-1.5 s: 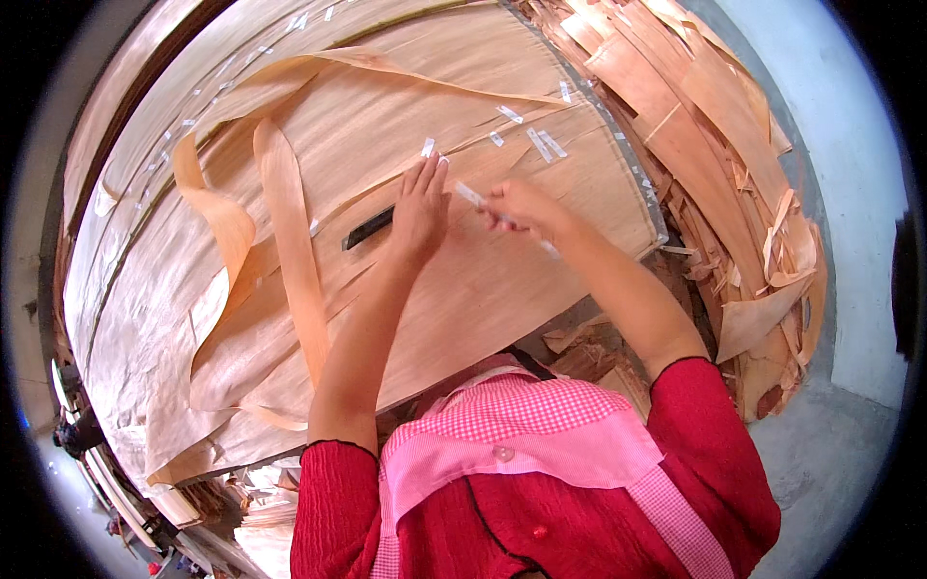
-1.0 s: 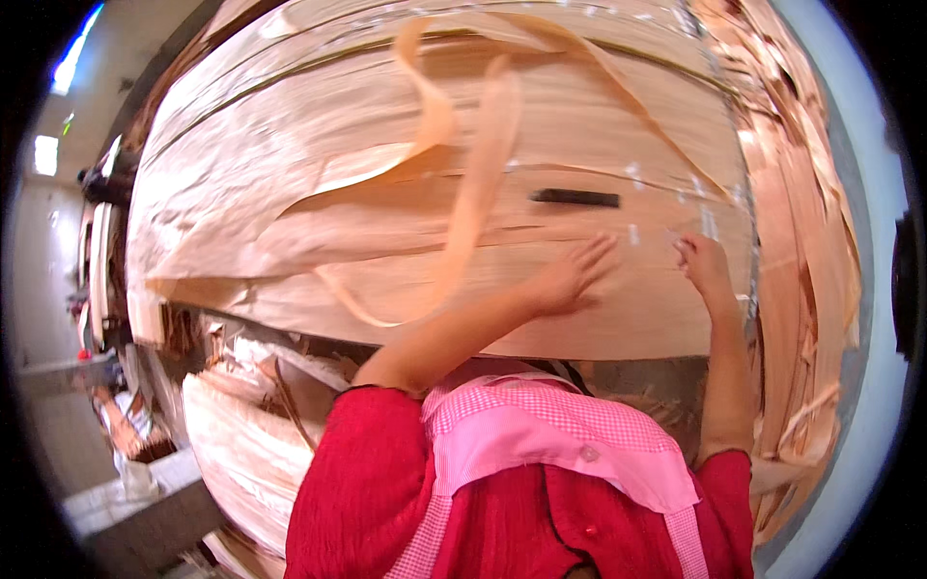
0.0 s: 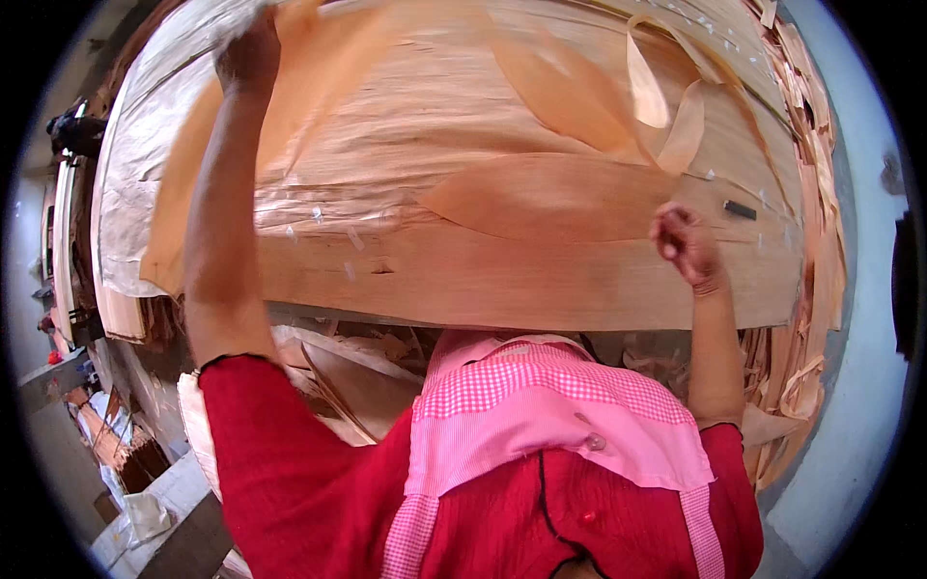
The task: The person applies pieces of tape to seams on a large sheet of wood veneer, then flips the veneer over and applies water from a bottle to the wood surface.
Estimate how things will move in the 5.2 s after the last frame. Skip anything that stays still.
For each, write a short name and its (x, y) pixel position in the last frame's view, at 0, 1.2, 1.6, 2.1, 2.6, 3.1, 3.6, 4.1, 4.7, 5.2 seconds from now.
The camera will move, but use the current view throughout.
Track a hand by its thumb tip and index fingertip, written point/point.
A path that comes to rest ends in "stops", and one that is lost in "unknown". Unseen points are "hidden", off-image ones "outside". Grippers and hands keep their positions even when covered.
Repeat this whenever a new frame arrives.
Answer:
strip of white tape: (666, 220) (452, 231) (498, 177) (557, 179) (561, 268) (657, 256) (657, 187) (633, 171) (637, 176) (637, 217)
wide long veneer strip: (304, 58) (338, 23) stops
narrow long veneer strip: (558, 90) (534, 113) stops
left hand: (292, 44)/(287, 43) (426, 221)/(432, 199) (433, 214)/(445, 189) (495, 193)/(491, 163) (531, 279)/(549, 246) (650, 269)/(663, 241) (638, 194)/(640, 177) (625, 181)/(628, 158) (634, 189)/(642, 169) (504, 244)/(506, 223)
right hand: (669, 214)/(658, 213) (458, 243)/(455, 252) (505, 181)/(503, 191) (561, 171)/(562, 184) (558, 261)/(554, 266) (657, 249)/(653, 259) (662, 188)/(658, 198) (638, 171)/(634, 182) (644, 173)/(641, 182) (638, 220)/(632, 222)

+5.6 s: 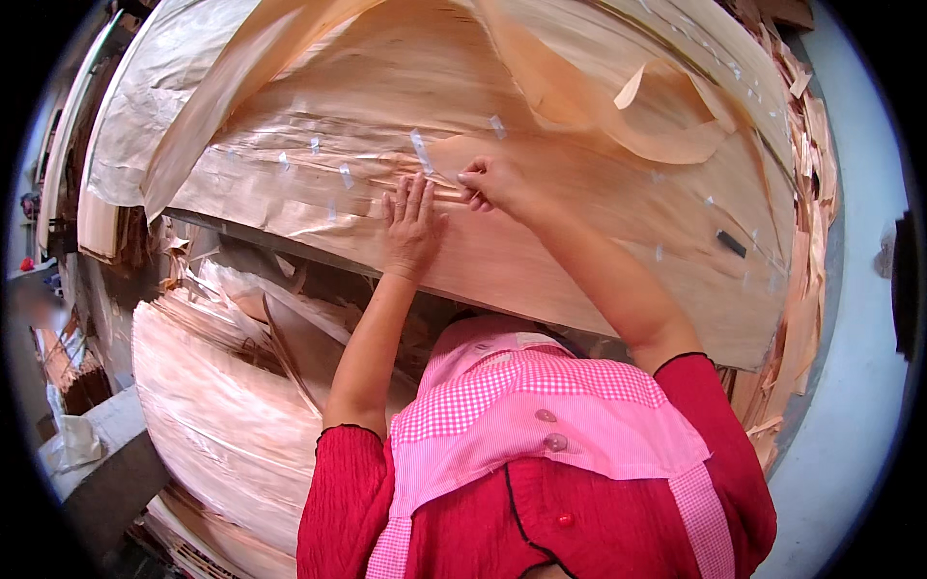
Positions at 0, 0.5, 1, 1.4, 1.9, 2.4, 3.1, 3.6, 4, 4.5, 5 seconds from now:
black-handled knife: (731, 245) (731, 245) (731, 245) (731, 245) (731, 245) (731, 245) (731, 245) (735, 237) (818, 292) (815, 232) (791, 202)
strip of white tape: (466, 177) (476, 173) (448, 180) (455, 182) (440, 187) hidden hidden hidden hidden hidden hidden
wide long veneer strip: (282, 29) (282, 29) (282, 29) (282, 29) (282, 29) hidden (867, 376) (841, 373) (835, 411) hidden hidden
narrow long veneer strip: (550, 84) (550, 84) (550, 84) (550, 84) (550, 84) (709, 15) (857, 324) (821, 391) (808, 413) hidden hidden
large taped veneer sheet: (463, 101) (463, 101) (463, 101) (463, 101) (463, 101) (463, 101) (463, 101) (463, 101) (463, 101) (463, 101) (754, 134)
left hand: (444, 216)/(429, 183) (454, 218)/(440, 181) (455, 217)/(438, 181) (460, 213)/(447, 180) (265, 80)/(242, 70) outside (704, 245)/(705, 241) (719, 226)/(721, 219) (806, 290)/(809, 289) (815, 277)/(823, 266) (727, 363)/(722, 373)
right hand: (460, 176)/(462, 184) (474, 162)/(475, 170) (447, 180)/(454, 188) (463, 184)/(481, 173) (609, 133)/(614, 101) (710, 103)/(720, 85) (874, 367)/(871, 366) (839, 418)/(846, 408) (829, 369)/(833, 364) (806, 236)/(798, 231) (784, 206)/(781, 199)

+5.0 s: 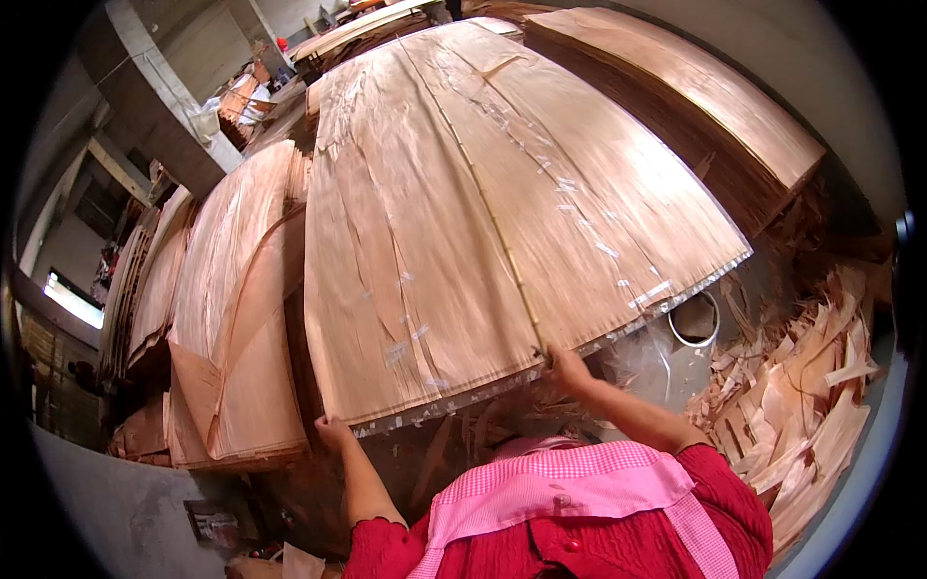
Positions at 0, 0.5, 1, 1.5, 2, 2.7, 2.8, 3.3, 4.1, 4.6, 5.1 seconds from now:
black-handled knife: (547, 359) (494, 297) (577, 283) (589, 281) (590, 290) (593, 306) (634, 290) (788, 224) (831, 167) (821, 153) (805, 146)
large taped veneer sheet: (471, 203) (463, 188) (495, 188) (520, 179) (496, 195) (541, 175) (563, 166) (659, 149) (752, 115) (756, 111) (745, 110)
long bamboo pole: (475, 181) (475, 181) (503, 386) (511, 390) (500, 389) (568, 303) (607, 293) (760, 215) (823, 176) (815, 159) hidden
left hand: (336, 416)/(327, 417) (425, 306)/(388, 288) (520, 396)/(516, 401) (439, 304)/(410, 294) (403, 287)/(395, 290) (434, 417)/(433, 410) (523, 397)/(524, 390) (667, 315)/(681, 320) (725, 240)/(707, 234) (741, 183)/(732, 186) (737, 184)/(730, 188)
right hand: (543, 367)/(547, 356) (475, 293)/(479, 314) (556, 285)/(561, 291) (584, 293)/(583, 292) (502, 408)/(506, 361) (569, 321)/(575, 323) (608, 302)/(612, 305) (768, 212)/(763, 218) (826, 172)/(825, 175) (816, 156)/(815, 158) (800, 151)/(800, 153)

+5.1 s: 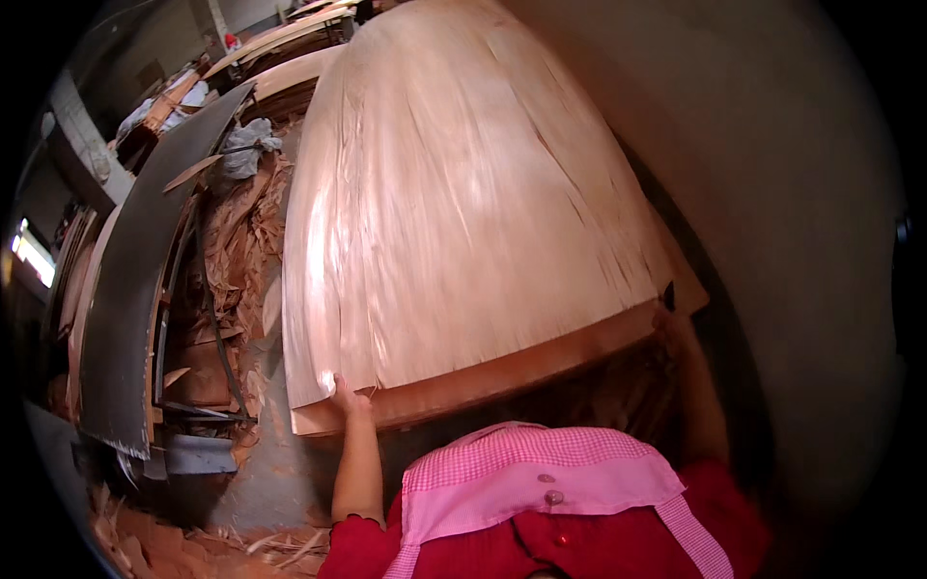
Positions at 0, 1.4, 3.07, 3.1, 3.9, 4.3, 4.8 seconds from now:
black-handled knife: (668, 301) (661, 329) (694, 336) (698, 337) (740, 398) (625, 330) (631, 343)
large taped veneer sheet: (463, 203) (540, 232) (529, 253) (527, 253) (490, 278) (463, 234) (467, 237)
long bamboo pole: hidden hidden (689, 316) (693, 315) (691, 236) (547, 183) (574, 212)
left hand: (335, 372)/(340, 369) (375, 400)/(385, 400) (498, 387)/(501, 366) (495, 387)/(499, 367) (514, 392)/(504, 365) (356, 405)/(359, 411) (366, 403)/(336, 405)
right hand: (655, 304)/(657, 308) (660, 334)/(665, 317) (689, 338)/(694, 329) (695, 339)/(700, 330) (729, 394)/(731, 389) (612, 331)/(615, 337) (618, 343)/(621, 350)

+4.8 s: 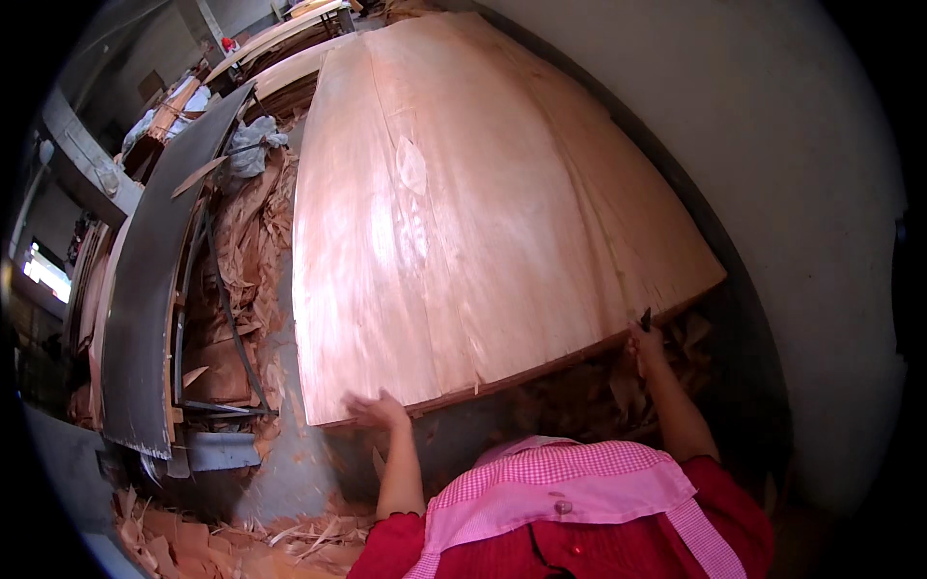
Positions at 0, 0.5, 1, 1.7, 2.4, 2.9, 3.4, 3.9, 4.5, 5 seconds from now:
black-handled knife: (645, 323) (635, 307) (609, 269) (616, 308) (626, 320) (619, 319) (607, 290) (662, 283) (658, 287) (661, 279)
long bamboo pole: (579, 188) (572, 180) (544, 143) (531, 141) (542, 148) (540, 152) (551, 165) (584, 187) stops
thin veneer sliver: hidden hidden (417, 102) (417, 102) (417, 102) (415, 107) (525, 156) hidden hidden hidden
left hand: (377, 391)/(347, 395) (413, 376)/(393, 363) (438, 314)/(417, 294) (412, 152)/(392, 148) (406, 127)/(396, 127) (399, 129)/(396, 123) (515, 210)/(513, 197) (644, 311)/(646, 300) (644, 294)/(645, 274) (642, 296)/(643, 278)
right hand: (631, 322)/(634, 330) (622, 307)/(626, 318) (603, 268)/(601, 274) (609, 308)/(614, 303) (615, 321)/(622, 318) (612, 317)/(615, 318) (599, 291)/(601, 289) (651, 276)/(646, 281) (652, 288)/(651, 297) (656, 278)/(661, 283)

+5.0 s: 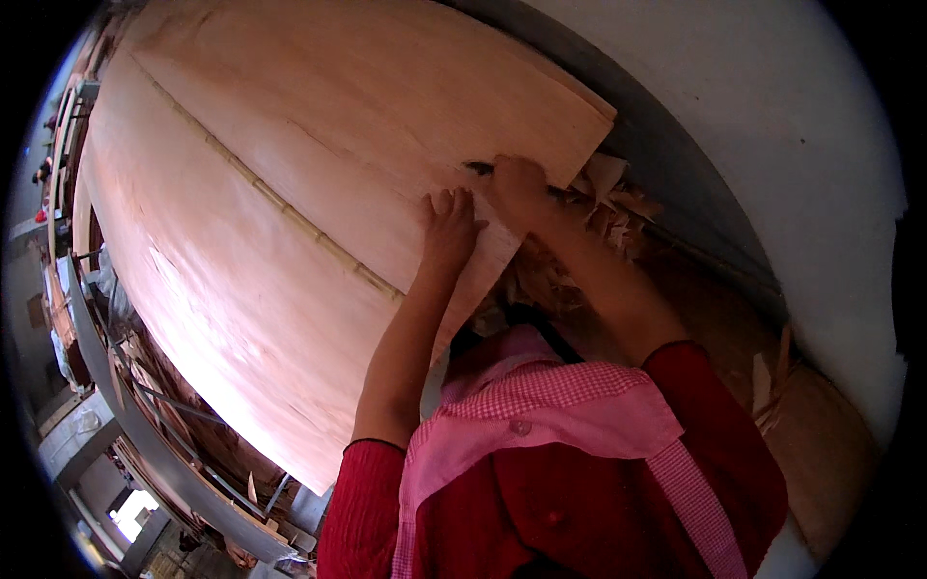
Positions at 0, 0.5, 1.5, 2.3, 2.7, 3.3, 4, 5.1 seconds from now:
black-handled knife: (500, 174) (525, 221) (378, 259) (282, 487) (265, 521) (274, 539) (315, 527) (372, 461)
long bamboo pole: (268, 191) (268, 191) (157, 223) (181, 462) (205, 505) (203, 504) (201, 518) hidden
left hand: (479, 223)/(468, 194) (384, 332)/(369, 310) (348, 447)/(328, 440) (399, 530)/(405, 529) (359, 545)/(363, 542) (294, 559)/(293, 550) (282, 545)/(280, 544) (385, 469)/(385, 465)
right hand: (490, 181)/(503, 175) (521, 226)/(509, 187) (366, 276)/(385, 259) (268, 486)/(276, 486) (266, 524)/(273, 526) (271, 543)/(274, 539) (306, 530)/(308, 523) (531, 398)/(528, 398)

